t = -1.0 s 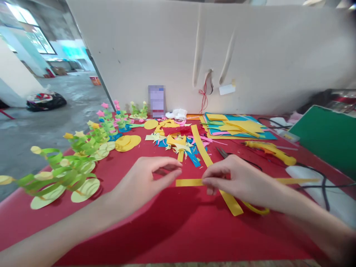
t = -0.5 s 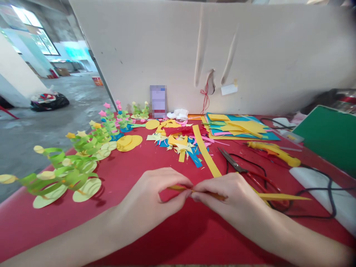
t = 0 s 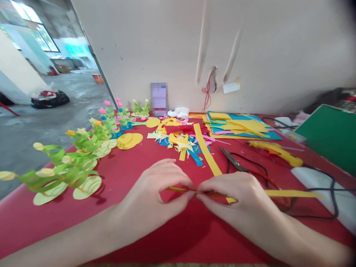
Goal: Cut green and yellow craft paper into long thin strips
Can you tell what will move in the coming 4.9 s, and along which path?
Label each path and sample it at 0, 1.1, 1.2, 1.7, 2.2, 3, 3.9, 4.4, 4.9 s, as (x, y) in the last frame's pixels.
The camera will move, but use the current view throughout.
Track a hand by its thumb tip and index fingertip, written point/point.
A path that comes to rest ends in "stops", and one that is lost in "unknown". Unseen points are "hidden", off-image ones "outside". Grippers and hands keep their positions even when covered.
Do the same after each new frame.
long folded yellow paper strip: (234, 196) (243, 190) (237, 186) (227, 192) (210, 162) (157, 193) (166, 194) (163, 181) (168, 189)
left hand: (190, 190)/(193, 195) (184, 178)/(189, 169) (190, 194)/(196, 187) (187, 196)/(194, 199) (168, 168)/(171, 172) (186, 193)/(190, 193) (183, 193)/(183, 203) (177, 182)/(173, 190) (182, 188)/(181, 194)
right hand: (204, 192)/(199, 199) (217, 187)/(214, 194) (210, 188)/(206, 192) (205, 191)/(198, 194) (223, 161)/(222, 165) (204, 192)/(199, 196) (210, 190)/(202, 195) (232, 170)/(230, 173) (216, 171)/(209, 170)

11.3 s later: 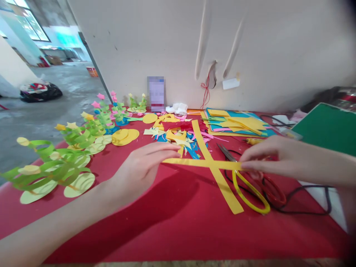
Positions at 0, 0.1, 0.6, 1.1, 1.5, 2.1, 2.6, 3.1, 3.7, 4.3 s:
long folded yellow paper strip: hidden (228, 177) (227, 171) (213, 168) (198, 177) (197, 182) (194, 180) (193, 191) (223, 129) (207, 168)
left hand: (162, 159)/(181, 154) (179, 178)/(189, 161) (185, 183)/(188, 178) (189, 184)/(196, 182) (190, 186)/(184, 195) (192, 190)/(180, 198) (193, 187)/(178, 199) (193, 196)/(191, 200) (190, 204)/(192, 224) (182, 186)/(192, 165)

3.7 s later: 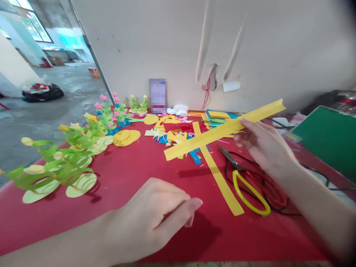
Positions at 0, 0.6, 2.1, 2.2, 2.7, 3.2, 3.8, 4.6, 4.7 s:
long folded yellow paper strip: (224, 131) (209, 169) (187, 176) (187, 176) (184, 177) (192, 193) (193, 202) (187, 199) (189, 199)
left hand: (192, 205)/(194, 224) (184, 187)/(194, 166) (180, 178)/(187, 187) (179, 178)/(187, 183) (178, 179)/(188, 183) (193, 193)/(195, 202) (193, 200)/(192, 214) (194, 199)/(193, 206) (196, 203)/(191, 213)
right hand: (241, 122)/(242, 126) (201, 177)/(193, 165) (217, 168)/(210, 162) (218, 174)/(209, 165) (218, 178)/(211, 174) (209, 196)/(203, 205) (206, 195)/(204, 205) (201, 198)/(198, 209) (205, 198)/(202, 210)

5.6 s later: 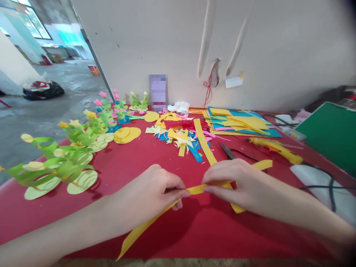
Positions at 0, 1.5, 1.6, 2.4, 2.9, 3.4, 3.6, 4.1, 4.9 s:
long folded yellow paper strip: (192, 191) (207, 169) (207, 171) (215, 173) (217, 180) (220, 188) (217, 178) (225, 170) (222, 192)
left hand: (189, 191)/(185, 207) (183, 174)/(185, 185) (185, 176)/(187, 189) (183, 176)/(184, 188) (185, 184)/(192, 187) (184, 187)/(186, 196) (182, 179)/(182, 188) (180, 174)/(182, 179) (178, 188)/(181, 192)

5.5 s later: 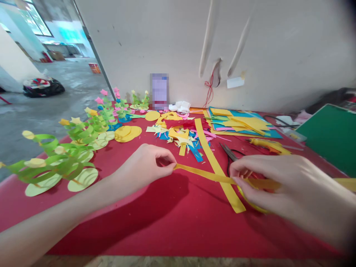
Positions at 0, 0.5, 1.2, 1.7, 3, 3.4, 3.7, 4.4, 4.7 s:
long folded yellow paper strip: (259, 183) (241, 187) (222, 191) (248, 187) (219, 177) (209, 184) (203, 167) (186, 181) (173, 193)
left hand: (172, 167)/(175, 170) (178, 157)/(181, 160) (185, 189)/(188, 195) (178, 173)/(181, 178) (189, 184)/(188, 191) (185, 185)/(182, 198) (182, 175)/(186, 178) (189, 183)/(187, 182) (189, 189)/(186, 196)

